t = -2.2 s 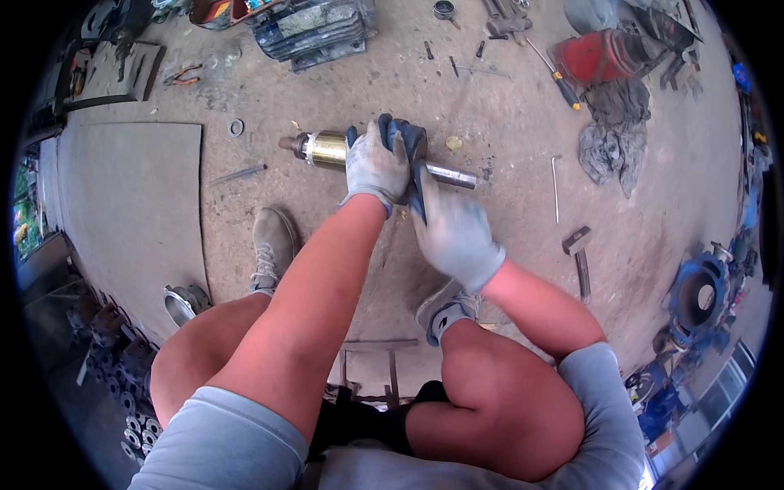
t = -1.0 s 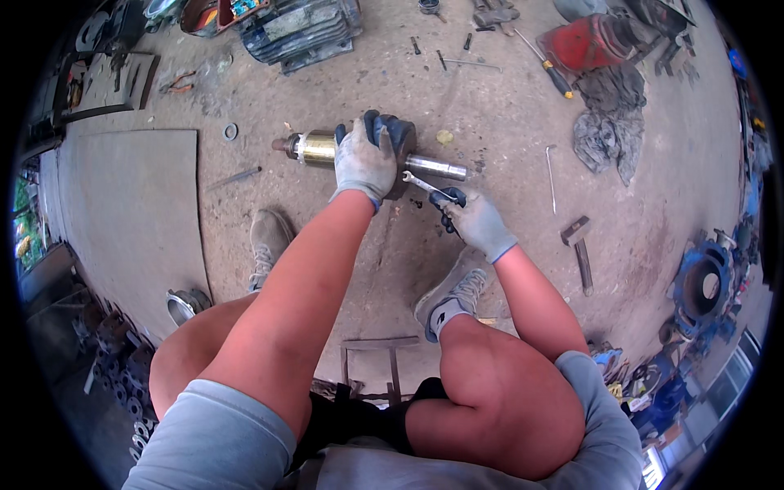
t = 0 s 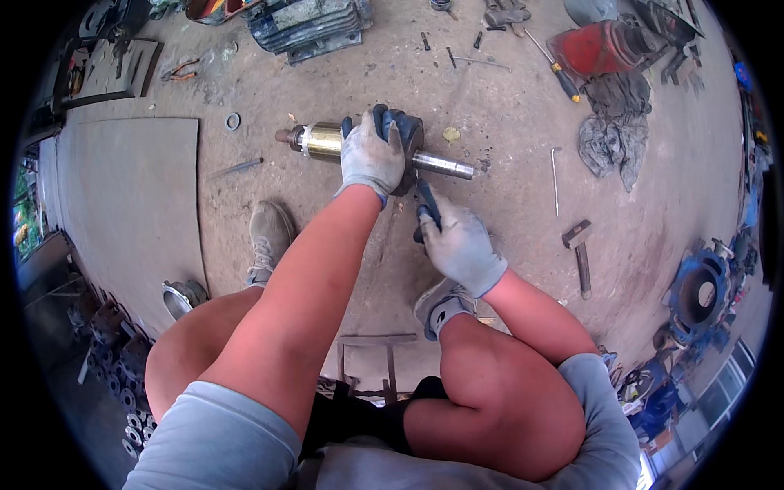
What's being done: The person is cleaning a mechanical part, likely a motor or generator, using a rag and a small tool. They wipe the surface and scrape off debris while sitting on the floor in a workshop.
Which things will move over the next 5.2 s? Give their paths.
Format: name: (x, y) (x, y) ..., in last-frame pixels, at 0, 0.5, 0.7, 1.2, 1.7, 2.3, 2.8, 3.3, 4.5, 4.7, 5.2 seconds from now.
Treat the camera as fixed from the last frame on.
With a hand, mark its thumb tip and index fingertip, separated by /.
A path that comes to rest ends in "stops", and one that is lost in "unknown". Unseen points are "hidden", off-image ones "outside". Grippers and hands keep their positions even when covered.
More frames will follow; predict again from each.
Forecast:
small silver open-end wrench: (424, 194) (416, 199) (420, 204) (428, 201) (417, 200) (429, 190) (436, 197) (411, 204) (430, 182) (430, 182) (428, 188)
right hand: (425, 211)/(424, 185) (408, 225)/(420, 186) (419, 228)/(423, 202) (436, 192)/(421, 212) (420, 193)/(421, 211) (430, 197)/(428, 195) (437, 195)/(424, 199) (416, 193)/(397, 201) (431, 191)/(434, 176) (431, 188)/(432, 172) (421, 189)/(414, 180)

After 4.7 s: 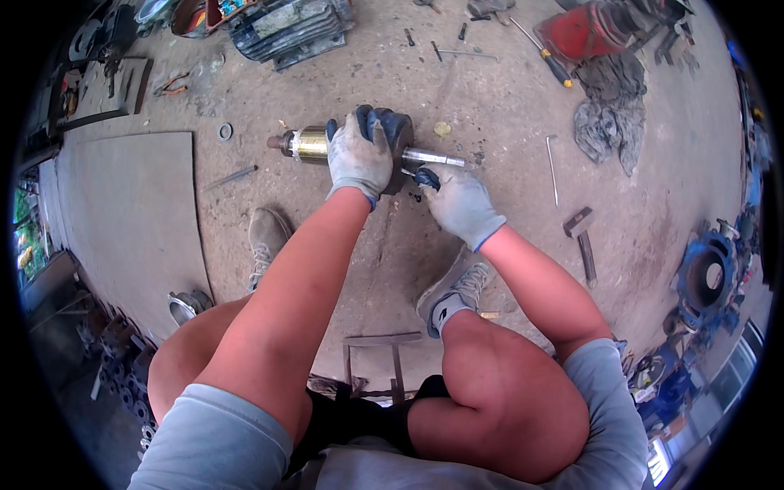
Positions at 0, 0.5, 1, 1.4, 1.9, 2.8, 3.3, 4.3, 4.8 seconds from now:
small silver open-end wrench: (423, 178) (422, 184) (441, 185) (427, 189) (415, 162) (433, 199) (412, 152) (423, 188) (430, 181)
right hand: (424, 184)/(425, 168) (415, 185)/(407, 177) (440, 195)/(444, 201) (436, 201)/(436, 189) (426, 169)/(427, 163) (434, 211)/(434, 193) (426, 156)/(431, 156) (431, 204)/(426, 197) (452, 192)/(447, 181)

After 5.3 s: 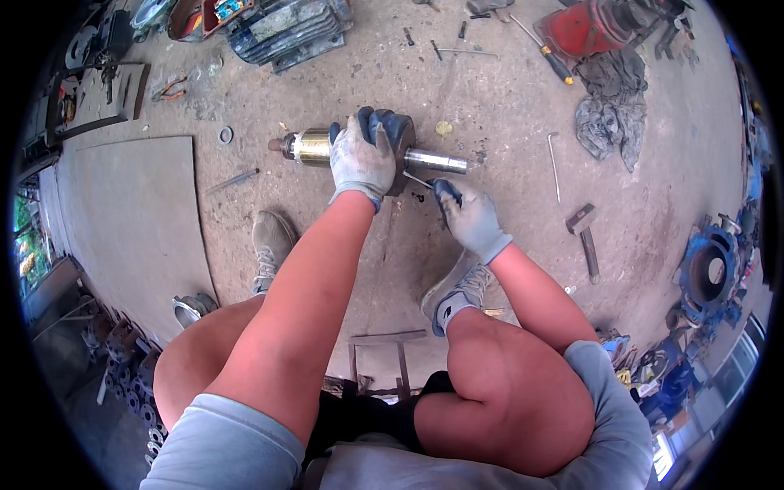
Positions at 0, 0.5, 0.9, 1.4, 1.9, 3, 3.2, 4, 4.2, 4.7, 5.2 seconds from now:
small silver open-end wrench: (429, 185) (429, 178) (445, 191) (432, 204) (429, 172) (424, 168) (419, 167) (419, 141) (411, 149) (411, 154) (418, 196)
right hand: (439, 193)/(437, 186) (434, 186)/(428, 179) (449, 193)/(450, 186) (435, 185)/(427, 177) (412, 168)/(408, 180) (408, 163)/(412, 172) (404, 165)/(411, 173) (413, 98)/(427, 116) (408, 103)/(423, 117) (404, 111)/(423, 124) (421, 225)/(420, 206)

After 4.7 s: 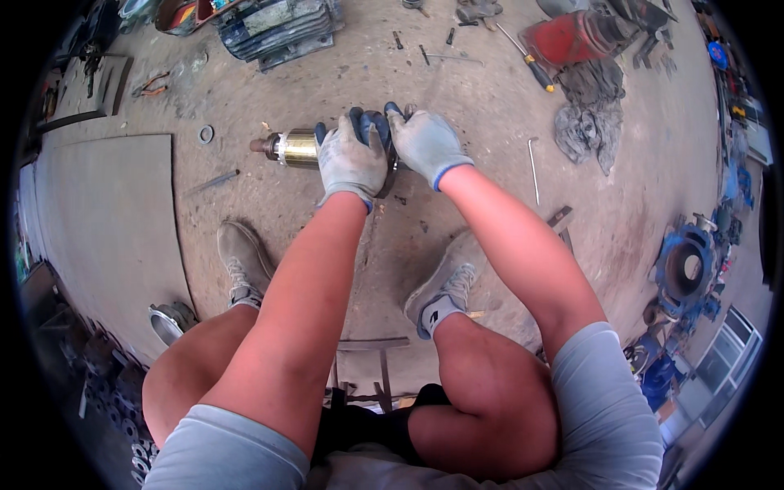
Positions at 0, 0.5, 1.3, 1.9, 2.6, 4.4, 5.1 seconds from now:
small silver open-end wrench: (397, 157) (403, 198) (427, 175) (417, 193) (422, 183) (512, 164) (512, 164)
right hand: (390, 114)/(407, 128) (405, 228)/(403, 209) (452, 178)/(443, 179) (418, 208)/(417, 184) (434, 198)/(435, 188) (386, 163)/(382, 171) (557, 164)/(578, 159)

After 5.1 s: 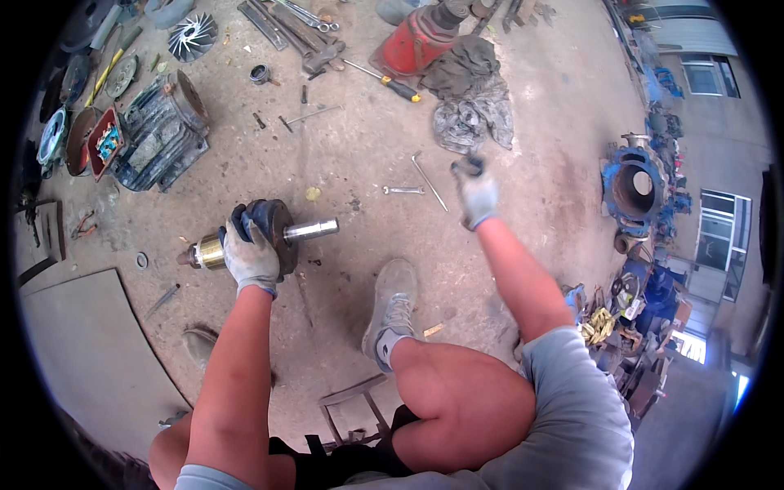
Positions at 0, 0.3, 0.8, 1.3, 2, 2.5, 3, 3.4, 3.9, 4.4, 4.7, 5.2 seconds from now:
light grey stained rag: (472, 122) (475, 123) (417, 216) (307, 243) (304, 261) (315, 278) (311, 285) (306, 287) (309, 285) (296, 265) (320, 295) (303, 274)
right hand: (460, 169)/(480, 155) (473, 139)/(497, 119) (433, 222)/(430, 200) (305, 254)/(299, 240) (314, 260)/(310, 239) (328, 255)/(319, 254) (303, 236)/(302, 247) (300, 240)/(301, 246) (304, 243)/(309, 236) (315, 248)/(302, 231) (313, 250)/(310, 250) (298, 231)/(295, 230)

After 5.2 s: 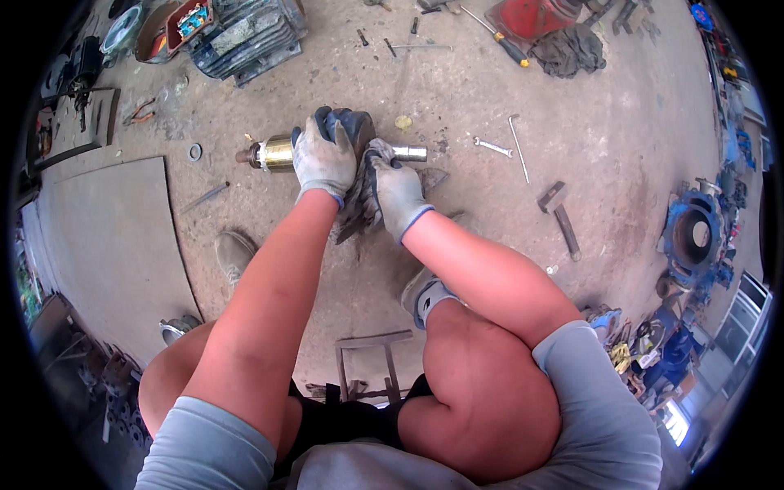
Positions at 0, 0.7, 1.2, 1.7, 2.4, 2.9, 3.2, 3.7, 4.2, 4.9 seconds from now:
light grey stained rag: (365, 196) (391, 199) (397, 208) (377, 215) (364, 216) (364, 217) (369, 215) (374, 217) (365, 215) (372, 216)
right hand: (368, 154)/(364, 152) (425, 214)/(427, 203) (445, 196)/(442, 187) (384, 185)/(374, 181) (364, 163)/(359, 165) (369, 159)/(365, 163) (373, 165)/(368, 164) (390, 171)/(384, 173) (367, 162)/(364, 159) (370, 165)/(377, 173)

